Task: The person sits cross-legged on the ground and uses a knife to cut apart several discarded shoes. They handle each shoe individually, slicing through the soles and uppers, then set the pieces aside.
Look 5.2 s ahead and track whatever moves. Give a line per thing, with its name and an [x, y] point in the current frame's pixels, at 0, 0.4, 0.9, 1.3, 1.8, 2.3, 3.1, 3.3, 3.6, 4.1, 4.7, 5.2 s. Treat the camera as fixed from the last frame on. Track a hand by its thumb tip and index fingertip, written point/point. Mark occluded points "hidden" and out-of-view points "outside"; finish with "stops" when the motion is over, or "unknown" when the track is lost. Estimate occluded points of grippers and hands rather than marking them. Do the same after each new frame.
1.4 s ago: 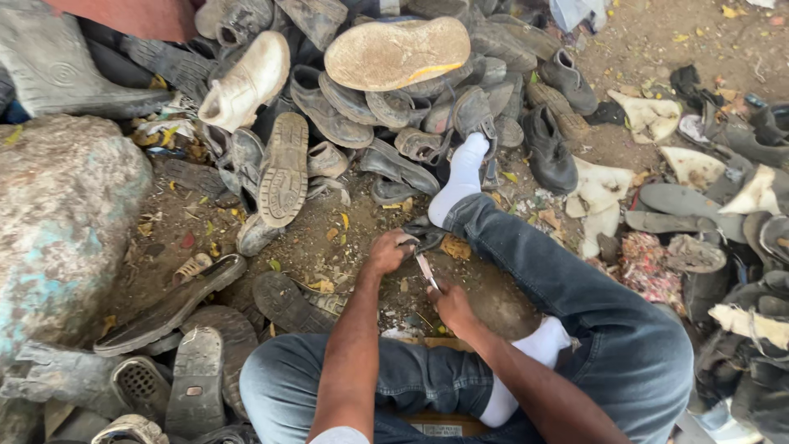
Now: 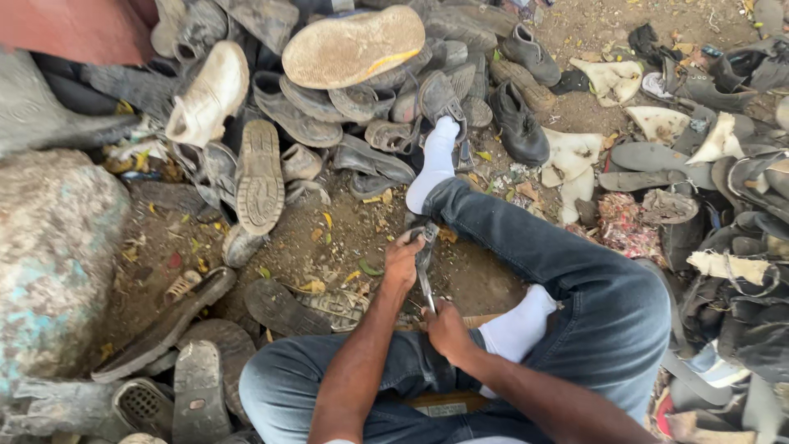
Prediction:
knife with metal blade: [427, 291] [427, 290] [425, 279] [443, 266] [434, 238] [431, 247] [420, 252] [418, 252] [422, 245] [426, 240] [423, 250] [418, 265]
small dark worn shoe: [422, 243] [425, 243] [432, 246] [415, 234] [401, 221] [398, 219] [391, 220] [388, 217] [388, 220] [389, 226] [388, 236] [381, 235]
left hand: [426, 232]/[430, 223] [426, 229]/[431, 222] [413, 255]/[419, 255] [430, 252]/[430, 252] [426, 220]/[420, 215] [419, 212]/[412, 209] [414, 213]/[407, 210] [400, 234]/[402, 228] [413, 238]/[403, 236] [409, 227]/[399, 224] [404, 228]/[403, 228] [392, 221]/[390, 224]
right hand: [423, 291]/[425, 297] [419, 297]/[420, 304] [426, 291]/[422, 291] [442, 275]/[440, 269] [431, 247]/[433, 240] [433, 259]/[433, 259] [420, 258]/[424, 255] [417, 262]/[423, 261] [421, 257]/[424, 250] [427, 249]/[428, 244] [431, 262]/[431, 251] [425, 279]/[425, 271]

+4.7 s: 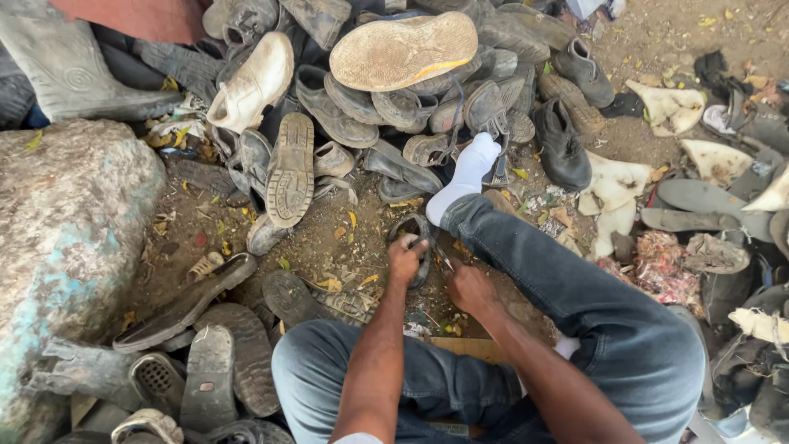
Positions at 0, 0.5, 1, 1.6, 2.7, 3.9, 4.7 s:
knife with metal blade: [445, 261] [438, 275] [439, 276] [443, 283] [444, 268] [437, 291] [432, 270]
small dark worn shoe: [412, 243] [405, 241] [409, 239] [413, 238] [406, 237] [392, 255] [396, 229]
left hand: [430, 236]/[428, 236] [418, 228]/[416, 231] [427, 267]/[418, 256] [435, 249]/[428, 243] [421, 246]/[412, 247] [401, 269]/[390, 274] [408, 245]/[394, 243]
right hand: [452, 275]/[453, 264] [443, 291]/[444, 282] [438, 284]/[438, 275] [443, 292]/[443, 289] [441, 287]/[446, 275] [455, 307]/[445, 294] [440, 282]/[438, 268]

